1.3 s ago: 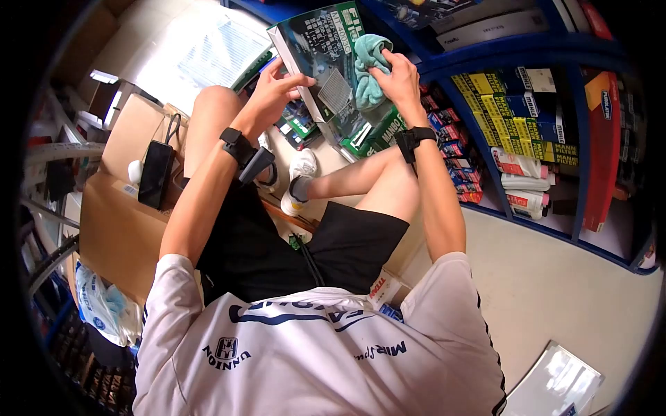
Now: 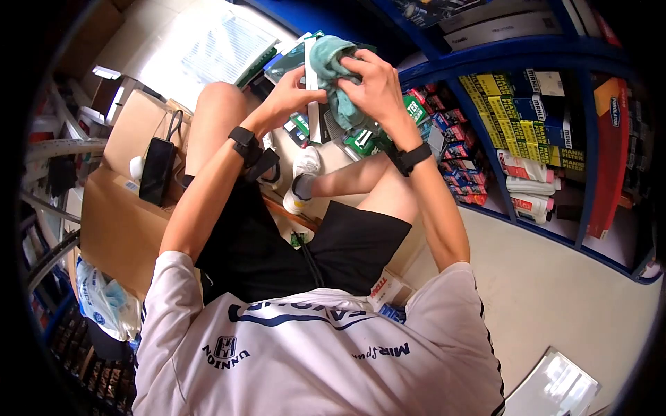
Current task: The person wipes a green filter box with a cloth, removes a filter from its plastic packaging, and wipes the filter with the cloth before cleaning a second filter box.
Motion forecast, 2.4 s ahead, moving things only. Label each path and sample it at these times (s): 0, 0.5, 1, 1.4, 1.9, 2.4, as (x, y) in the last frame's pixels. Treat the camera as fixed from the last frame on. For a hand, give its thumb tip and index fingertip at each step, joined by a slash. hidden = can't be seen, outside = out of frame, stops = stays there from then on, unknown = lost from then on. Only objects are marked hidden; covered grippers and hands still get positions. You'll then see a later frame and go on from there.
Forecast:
green filter box: (324, 92) (340, 92) (318, 93) (316, 97) (324, 91) (327, 93)
teal cloth: (335, 75) (380, 80) (342, 76) (339, 71) (360, 69) (362, 71)
left hand: (325, 95)/(326, 79) (327, 104)/(333, 78) (321, 92)/(314, 57) stops
right hand: (341, 78)/(341, 59) (382, 70)/(388, 57) (348, 77)/(351, 61) (349, 73)/(349, 58) (365, 67)/(366, 55) (369, 68)/(369, 55)

